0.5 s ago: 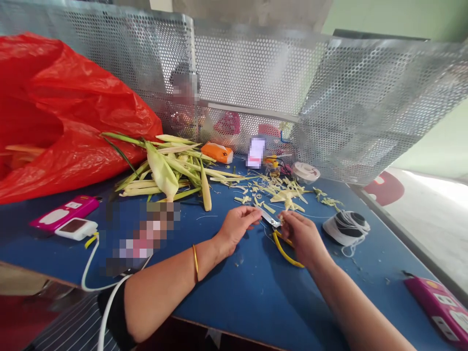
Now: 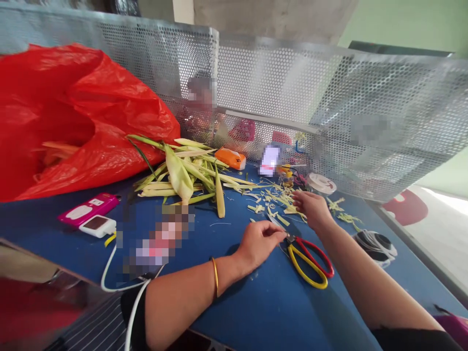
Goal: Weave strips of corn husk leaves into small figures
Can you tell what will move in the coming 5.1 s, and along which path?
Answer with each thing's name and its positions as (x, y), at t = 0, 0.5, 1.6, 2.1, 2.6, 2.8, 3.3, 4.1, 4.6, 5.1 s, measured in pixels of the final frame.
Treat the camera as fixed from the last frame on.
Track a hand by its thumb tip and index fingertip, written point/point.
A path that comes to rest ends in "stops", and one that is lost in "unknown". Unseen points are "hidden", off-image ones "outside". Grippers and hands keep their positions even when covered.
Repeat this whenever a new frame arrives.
long narrow corn husk strip: (237, 180) (237, 180) (237, 180) (281, 190) (267, 197) (257, 205) (252, 199) (253, 196) (245, 194) (270, 214)
short pointed corn husk strip: hidden hidden hidden hidden hidden hidden (305, 189) (273, 213) (276, 222) (326, 220)
left hand: (287, 234)/(286, 236) (278, 226)/(281, 229) (277, 232)/(280, 237) (269, 218)/(274, 210) (258, 212)/(262, 216) (256, 220)/(261, 215) (270, 214)/(265, 216) (269, 210)/(270, 213) (261, 201)/(259, 210) (272, 218)/(276, 223)
right hand: (295, 191)/(294, 193) (233, 180)/(234, 175) (260, 190)/(258, 192) (313, 195)/(309, 198) (311, 210)/(308, 211) (309, 214)/(307, 218) (319, 203)/(316, 206) (274, 220)/(276, 226) (278, 221)/(281, 229) (295, 212)/(293, 215)

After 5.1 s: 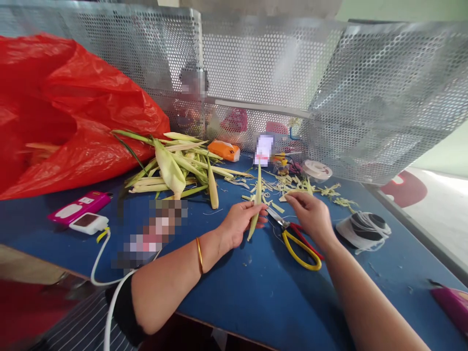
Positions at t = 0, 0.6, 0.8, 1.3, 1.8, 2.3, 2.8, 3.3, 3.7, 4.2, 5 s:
scissors with yellow and red handles: (288, 229) (288, 229) (288, 229) (288, 229) (288, 229) (288, 229) (288, 229) (287, 230) (287, 219) (286, 218) (283, 218)
long narrow corn husk strip: (258, 200) (279, 204) (280, 203) (281, 195) (271, 195) (251, 197) (255, 208) (257, 203) (251, 195) (247, 192) (250, 195)
left hand: (264, 206)/(267, 210) (275, 222)/(277, 223) (270, 221)/(273, 225) (268, 215)/(269, 219) (266, 208)/(263, 212) (256, 199)/(254, 205) (269, 210)/(267, 208) (256, 202)/(255, 212) (250, 194)/(249, 204) (247, 191)/(247, 198) (250, 194)/(250, 203)
right hand: (288, 198)/(286, 201) (277, 199)/(279, 208) (277, 197)/(278, 206) (271, 200)/(273, 209) (262, 211)/(264, 217) (255, 219)/(260, 221) (273, 207)/(274, 213) (294, 233)/(290, 226) (292, 228)/(285, 215) (276, 228)/(276, 212) (273, 222)/(271, 214)

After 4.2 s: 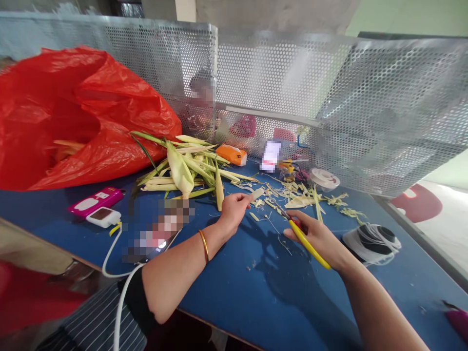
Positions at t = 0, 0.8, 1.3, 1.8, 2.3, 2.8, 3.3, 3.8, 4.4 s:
scissors with yellow and red handles: (292, 223) (289, 223) (293, 230) stops
long narrow corn husk strip: (253, 196) (256, 199) (262, 203) (272, 228) (270, 229) (269, 231) (263, 246) stops
tapered yellowish corn husk leaf: (219, 190) (219, 190) (219, 190) (219, 190) (217, 176) (226, 180) (271, 209) (274, 209) (240, 188)
left hand: (253, 195)/(253, 202) (257, 199)/(256, 207) (260, 203)/(260, 212) (276, 227)/(268, 227) (228, 185)/(222, 181) (226, 190)/(224, 190) (268, 217)/(270, 217) (273, 215)/(271, 219) (238, 190)/(240, 195)
right hand: (282, 234)/(282, 217) (279, 227)/(277, 219) (297, 236)/(298, 233) (284, 230)/(281, 238) unknown

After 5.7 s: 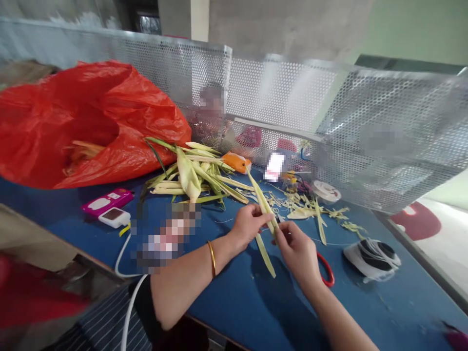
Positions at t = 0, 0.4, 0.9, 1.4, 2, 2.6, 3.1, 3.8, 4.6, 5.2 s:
wide pale green corn husk leaf: (264, 205) (276, 216) (275, 219) (280, 213) (289, 209) (291, 210) (299, 216) (299, 211) (287, 212) (270, 209)
left hand: (275, 214)/(268, 215) (284, 221)/(272, 224) (279, 217)/(276, 224) (274, 228)/(272, 219) (269, 227)/(280, 222) (272, 230)/(281, 226) (270, 230)/(284, 229) (285, 225)/(286, 225) (280, 212)/(278, 215) (267, 204)/(262, 208)
right hand: (275, 227)/(277, 232) (276, 229)/(278, 238) (280, 228)/(277, 232) (284, 225)/(281, 230) (291, 218)/(289, 222) (294, 220)/(291, 220) (300, 217)/(298, 221) (300, 218)/(296, 221) (293, 225)/(289, 228) (276, 227)/(280, 219)

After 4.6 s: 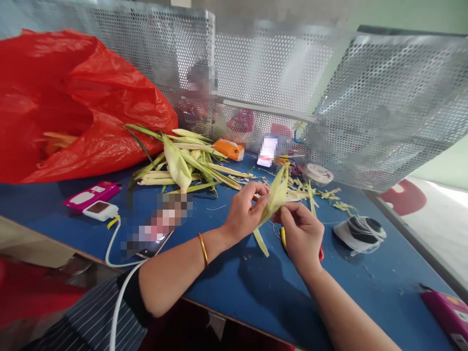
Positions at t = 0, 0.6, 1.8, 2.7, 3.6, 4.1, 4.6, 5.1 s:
wide pale green corn husk leaf: (276, 195) (260, 193) (269, 199) (268, 197) (272, 197) (271, 198) (271, 200) (265, 196)
left hand: (269, 195)/(267, 199) (256, 188)/(252, 193) (265, 202)/(266, 204) (267, 201)/(266, 205) (270, 205)/(266, 211) (270, 203)/(264, 209) (268, 203)/(265, 210) (271, 196)/(267, 199)
right hand: (282, 207)/(278, 211) (265, 210)/(270, 203) (272, 207)/(278, 210) (279, 199)/(283, 201) (280, 193)/(279, 202) (283, 195)/(275, 193) (278, 200)/(278, 208) (275, 196)/(270, 202)

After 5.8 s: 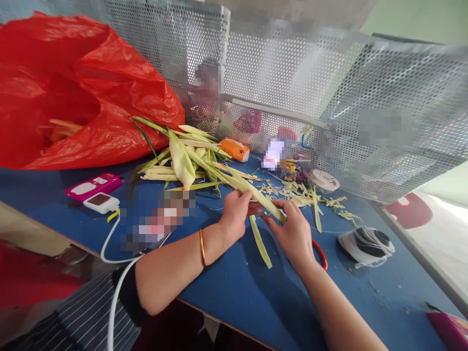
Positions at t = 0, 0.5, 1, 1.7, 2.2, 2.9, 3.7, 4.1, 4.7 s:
wide pale green corn husk leaf: (260, 197) (255, 197) (258, 197) (257, 195) (263, 197) (276, 202) (280, 192) (277, 194) (272, 238)
left hand: (254, 192)/(257, 191) (248, 190)/(250, 190) (249, 193)/(253, 193) (252, 196)/(255, 194) (260, 199)/(261, 200) (261, 199)/(266, 198) (278, 217)/(275, 210) (276, 211)/(276, 209) (282, 223)/(279, 219)
right hand: (267, 212)/(271, 204) (272, 211)/(270, 210) (274, 211)/(274, 228) (270, 211)/(269, 224) (272, 210)/(271, 223) (292, 208)/(288, 221) (281, 210)/(279, 219) (284, 207)/(284, 214) (295, 205)/(296, 212)

